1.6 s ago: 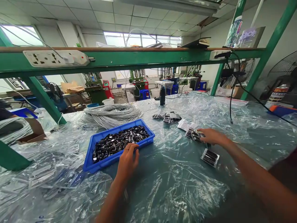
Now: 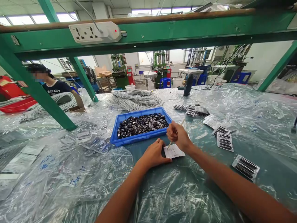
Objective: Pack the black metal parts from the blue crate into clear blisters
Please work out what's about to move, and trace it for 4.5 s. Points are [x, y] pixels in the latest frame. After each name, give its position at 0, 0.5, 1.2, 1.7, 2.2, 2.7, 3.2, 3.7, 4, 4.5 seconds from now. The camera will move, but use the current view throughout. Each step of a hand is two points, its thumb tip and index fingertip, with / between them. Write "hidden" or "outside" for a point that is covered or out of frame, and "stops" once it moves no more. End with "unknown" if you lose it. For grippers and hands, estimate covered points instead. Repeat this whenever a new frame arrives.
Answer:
thin wooden stick: [176, 134] [175, 133] [174, 137] [173, 136] [184, 130] [176, 134] [185, 129] [179, 132] [175, 136] [161, 144]
white-backed blister pack of black parts: [174, 151] [170, 152] [173, 150] [168, 152] [172, 150] [171, 151] [174, 149] [173, 150] [164, 142] [146, 122]
left hand: [172, 163]/[166, 148] [176, 161]/[168, 150] [173, 157]/[170, 149] [174, 157]/[168, 149] [177, 157]/[171, 147] [176, 155]/[169, 150] [177, 156]/[173, 143] [175, 157]/[171, 147] [168, 152]/[164, 136] [144, 116]/[146, 116]
right hand: [172, 121]/[174, 134] [166, 127]/[171, 139] [164, 131]/[169, 144] [163, 135]/[172, 145] [172, 125]/[177, 136] [166, 135]/[175, 143] [175, 123]/[179, 134] [170, 131]/[178, 138] [174, 139]/[177, 141] [148, 120]/[144, 117]

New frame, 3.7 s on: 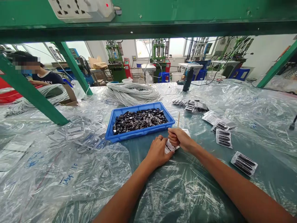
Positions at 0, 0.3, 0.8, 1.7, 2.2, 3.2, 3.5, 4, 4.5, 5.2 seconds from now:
thin wooden stick: [178, 128] [174, 132] [159, 140] stops
white-backed blister pack of black parts: [171, 146] [162, 138] [143, 117] [143, 121] [141, 118] [141, 118] [141, 121] [136, 116] [142, 110] [141, 113]
left hand: [173, 152]/[169, 143] [166, 149]/[162, 132] [141, 111]/[143, 111] [140, 115]/[142, 114] [139, 113]/[141, 113] [142, 112]/[140, 112] [142, 112]/[139, 114] [133, 111]/[130, 114] [140, 107]/[140, 109] [144, 111]/[143, 112]
right hand: [168, 127]/[177, 135] [172, 135]/[176, 137] [145, 115]/[141, 112] [146, 116]/[141, 114] [147, 114]/[143, 111] [142, 118]/[139, 114] [143, 118]/[139, 114] [146, 116]/[144, 113] [146, 115]/[141, 109] [141, 113]/[141, 117]

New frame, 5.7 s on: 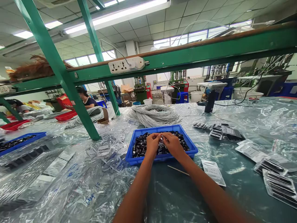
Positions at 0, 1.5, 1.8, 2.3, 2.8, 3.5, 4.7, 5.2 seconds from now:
thin wooden stick: [180, 170] [180, 170] [180, 170] [199, 192] [214, 154] [195, 158] stops
white-backed blister pack of black parts: [213, 172] [216, 178] [184, 172] [176, 161] [195, 180] [199, 181] [190, 181] [189, 178]
left hand: [163, 133]/[162, 136] [192, 184]/[194, 163] [183, 182]/[185, 163] [180, 172]/[173, 152] [193, 197]/[188, 174] [198, 194]/[189, 179] [197, 187]/[191, 178] [194, 185]/[189, 180]
right hand: [164, 137]/[159, 135] [217, 172]/[209, 168] [202, 170]/[201, 170] [218, 203]/[215, 205] [202, 157]/[207, 167] [185, 157]/[189, 170] [185, 154]/[191, 165] [184, 156]/[192, 165]

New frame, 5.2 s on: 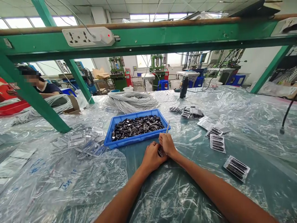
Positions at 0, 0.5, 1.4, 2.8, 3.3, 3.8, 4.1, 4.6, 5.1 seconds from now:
thin wooden stick: [166, 134] [176, 128] [172, 129] [172, 134] stops
white-backed blister pack of black parts: [162, 151] [166, 150] [163, 149] [140, 120] [137, 122] [139, 123] [136, 122] [139, 118] [139, 119]
left hand: [166, 155]/[163, 152] [165, 157]/[161, 148] [164, 157]/[162, 146] [140, 118]/[139, 115] [133, 119]/[135, 119] [140, 119]/[139, 118] [133, 118]/[132, 119] [138, 117]/[137, 116] [138, 119]/[138, 117]
right hand: [159, 134]/[164, 141] [167, 129]/[172, 135] [167, 133]/[173, 138] [139, 118]/[140, 120] [144, 121]/[140, 118] [139, 120]/[139, 122] [142, 124]/[137, 121] [141, 122]/[137, 117] [141, 121]/[139, 124]

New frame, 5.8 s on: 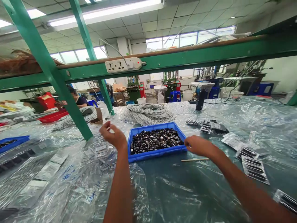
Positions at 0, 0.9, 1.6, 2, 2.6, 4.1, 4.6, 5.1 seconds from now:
thin wooden stick: [196, 160] hidden [221, 157] [209, 160] [195, 159] hidden [197, 160] [197, 158]
white-backed blister pack of black parts: [137, 138] [102, 151] stops
white-backed blister pack of black parts: [255, 169] hidden [180, 180] [190, 179] [188, 177] [190, 181] stops
left hand: [114, 126]/[113, 121] [154, 129]/[155, 127] [183, 190]/[175, 173] [193, 188]/[186, 170] [192, 186]/[186, 172] [197, 194]/[188, 176] [194, 193]/[188, 179] [192, 190]/[186, 176]

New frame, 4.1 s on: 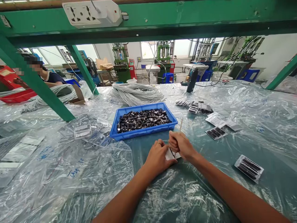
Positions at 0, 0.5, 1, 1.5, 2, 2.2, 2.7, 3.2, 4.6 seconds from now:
thin wooden stick: hidden [179, 135] [180, 133] [194, 154] stops
white-backed blister pack of black parts: [172, 154] [170, 154] [171, 153] [160, 130] [146, 112] [144, 113] [142, 115] [145, 111] [144, 112]
left hand: [177, 164]/[171, 151] [175, 163]/[171, 153] [173, 161]/[169, 151] [162, 139]/[155, 125] [145, 107]/[143, 108] [144, 109]/[142, 108] [140, 110]/[138, 111] [146, 110]/[144, 106] [144, 110]/[142, 108]
right hand: [169, 131]/[178, 144] [168, 128]/[172, 142] [169, 130]/[177, 141] [167, 124]/[161, 125] [150, 109]/[146, 106] [146, 112]/[145, 107] [152, 115]/[146, 112] [147, 114]/[144, 109] [146, 116]/[144, 111]

